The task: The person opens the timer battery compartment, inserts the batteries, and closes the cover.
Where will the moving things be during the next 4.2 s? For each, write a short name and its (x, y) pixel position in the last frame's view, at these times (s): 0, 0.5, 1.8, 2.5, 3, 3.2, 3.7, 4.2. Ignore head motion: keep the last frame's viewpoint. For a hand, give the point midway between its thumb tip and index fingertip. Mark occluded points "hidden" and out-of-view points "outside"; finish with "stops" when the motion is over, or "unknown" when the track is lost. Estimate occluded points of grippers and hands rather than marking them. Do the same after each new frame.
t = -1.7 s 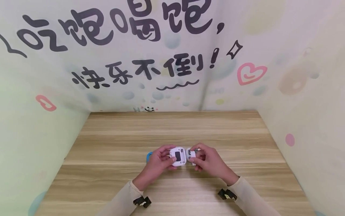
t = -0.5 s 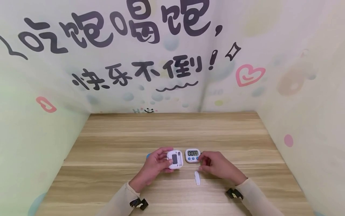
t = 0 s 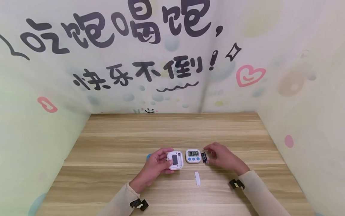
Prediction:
white digital timer: (175, 160) (175, 161) (178, 161) (178, 163) (180, 164) (180, 165) (182, 168) (179, 164)
black battery: (205, 157) (206, 157) (189, 157) (184, 164) (184, 163) (185, 164) (187, 166) (184, 163)
left hand: (173, 156) (173, 157) (175, 157) (176, 158) (177, 159) (178, 160) (180, 163) (177, 159)
right hand: (204, 156) (204, 158) (187, 158) (182, 165) (181, 163) (181, 164) (184, 166) (186, 162)

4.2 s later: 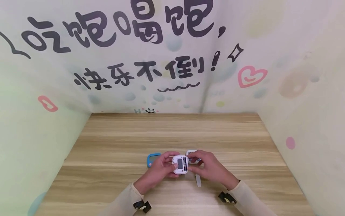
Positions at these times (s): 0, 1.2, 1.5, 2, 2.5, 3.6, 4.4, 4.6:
white digital timer: (180, 164) (176, 163) (176, 164) (179, 165) (180, 166) (183, 166) (183, 159) (183, 156)
white battery cover: (198, 181) (199, 180) (199, 177) (195, 167) (189, 165) (190, 167) hidden hidden
right hand: (187, 163) (196, 180) (196, 178) (193, 166) (187, 162) (187, 164) (186, 159) (186, 159)

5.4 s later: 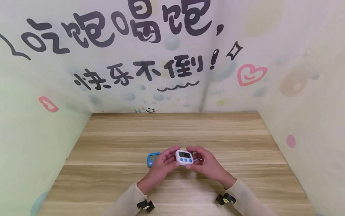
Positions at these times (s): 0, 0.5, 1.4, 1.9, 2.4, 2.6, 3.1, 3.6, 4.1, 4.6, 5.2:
white digital timer: (184, 157) (179, 157) (175, 156) (175, 158) (175, 158) (173, 161) stops
blue digital timer: (153, 159) (153, 159) (153, 159) (153, 159) (153, 159) (153, 159) (153, 162) (153, 162) (153, 161) (162, 159) (170, 159)
left hand: (179, 155) (177, 157) (173, 155) (173, 157) (168, 156) (162, 155) (152, 160) (152, 161) (155, 157) (164, 154) (173, 153)
right hand: (186, 157) (182, 157) (178, 155) (177, 157) (175, 155) (171, 153) (159, 156) (158, 159) (160, 156) (170, 154) (179, 152)

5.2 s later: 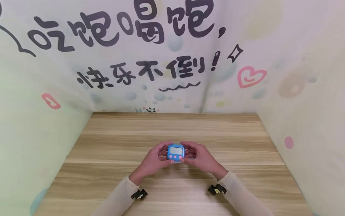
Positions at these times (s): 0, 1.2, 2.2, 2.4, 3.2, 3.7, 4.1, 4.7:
blue digital timer: (176, 153) (179, 153) (180, 152) (179, 151) (180, 158) stops
blue battery cover: hidden (179, 158) (179, 157) (183, 154) (185, 158) (185, 159) (187, 159) (188, 160)
right hand: (179, 151) (182, 153) (183, 151) (183, 151) (181, 158) (182, 160) (182, 160) (186, 157)

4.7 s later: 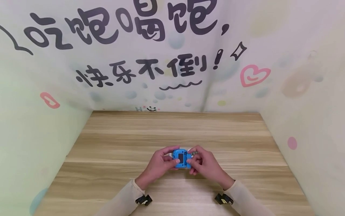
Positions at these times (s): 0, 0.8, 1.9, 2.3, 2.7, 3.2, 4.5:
black battery: hidden (204, 156) (204, 156) (204, 156) (205, 157) (205, 156) (185, 155)
blue digital timer: (180, 158) (173, 158) (172, 158) (172, 158) (172, 158) (172, 158) (177, 158)
blue battery cover: (189, 160) (195, 176) (197, 180) stops
left hand: (179, 154) (171, 153) (170, 153) (171, 153) (170, 153) (171, 154) (175, 154)
right hand: (187, 158) (193, 175) (201, 157) (201, 155) (201, 158) (202, 158) (183, 157)

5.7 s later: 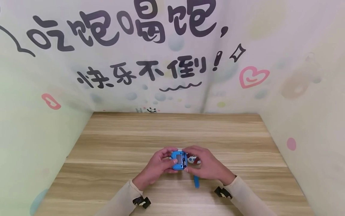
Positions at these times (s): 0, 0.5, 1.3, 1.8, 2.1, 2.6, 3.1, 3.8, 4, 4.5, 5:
black battery: (184, 161) (186, 161) (186, 162) (179, 162) (178, 163) (178, 164) (178, 163) (179, 164) (178, 165) (179, 166) (182, 166)
blue digital timer: (179, 160) (180, 162) (180, 165) (175, 162) (174, 163) (174, 164) (174, 164) (174, 164) (174, 165) (175, 166) (178, 166)
blue battery cover: (197, 181) (197, 181) (197, 181) (197, 181) (197, 181) (196, 181) (198, 177) (197, 175) (196, 175) (191, 167) (186, 166)
left hand: (177, 155) (179, 156) (179, 159) (173, 157) (172, 158) (172, 159) (172, 159) (173, 159) (173, 160) (173, 161) (176, 161)
right hand: (182, 159) (182, 160) (182, 163) (189, 163) (193, 173) (195, 181) (194, 179) (193, 177) (194, 177) (189, 165) (183, 161)

